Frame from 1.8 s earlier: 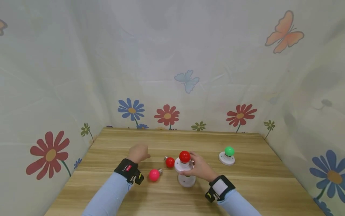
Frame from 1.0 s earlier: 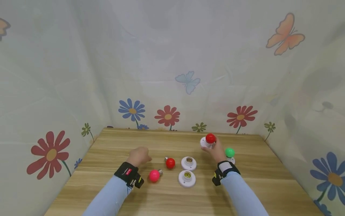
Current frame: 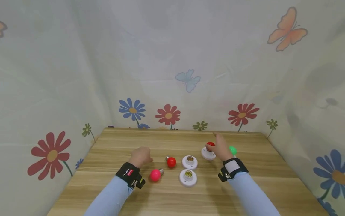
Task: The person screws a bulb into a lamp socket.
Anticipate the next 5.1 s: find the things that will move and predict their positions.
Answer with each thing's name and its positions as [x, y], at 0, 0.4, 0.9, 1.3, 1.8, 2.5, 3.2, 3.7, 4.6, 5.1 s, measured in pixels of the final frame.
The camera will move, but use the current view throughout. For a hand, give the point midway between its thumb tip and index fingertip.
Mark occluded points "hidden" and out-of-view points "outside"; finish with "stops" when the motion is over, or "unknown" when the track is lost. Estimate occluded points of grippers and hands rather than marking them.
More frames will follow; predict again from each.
white lamp socket: [188, 177] [188, 177] [188, 177] [188, 177] [187, 177] [187, 177] [187, 177] [187, 177] [183, 150] [181, 152]
right hand: [211, 138] [207, 169] [198, 171] [186, 175] [186, 177] [186, 176] [186, 176] [186, 177] [182, 148] [180, 151]

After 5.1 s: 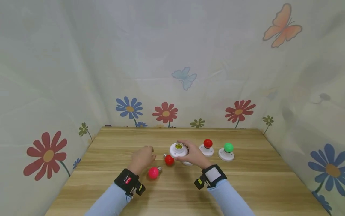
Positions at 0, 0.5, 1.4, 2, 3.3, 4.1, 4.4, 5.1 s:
white lamp socket: [178, 149] [178, 152] [179, 154] [179, 154] [180, 155] stops
pink bulb: [154, 173] [156, 171] [179, 143] stops
left hand: [157, 155] [160, 165] [183, 141] stops

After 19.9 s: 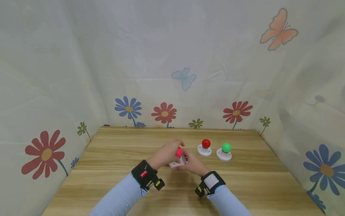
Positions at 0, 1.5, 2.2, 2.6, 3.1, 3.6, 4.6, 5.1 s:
left hand: [184, 151] [181, 147] [183, 151] [182, 150] [183, 151] [185, 150] [184, 151] [175, 138]

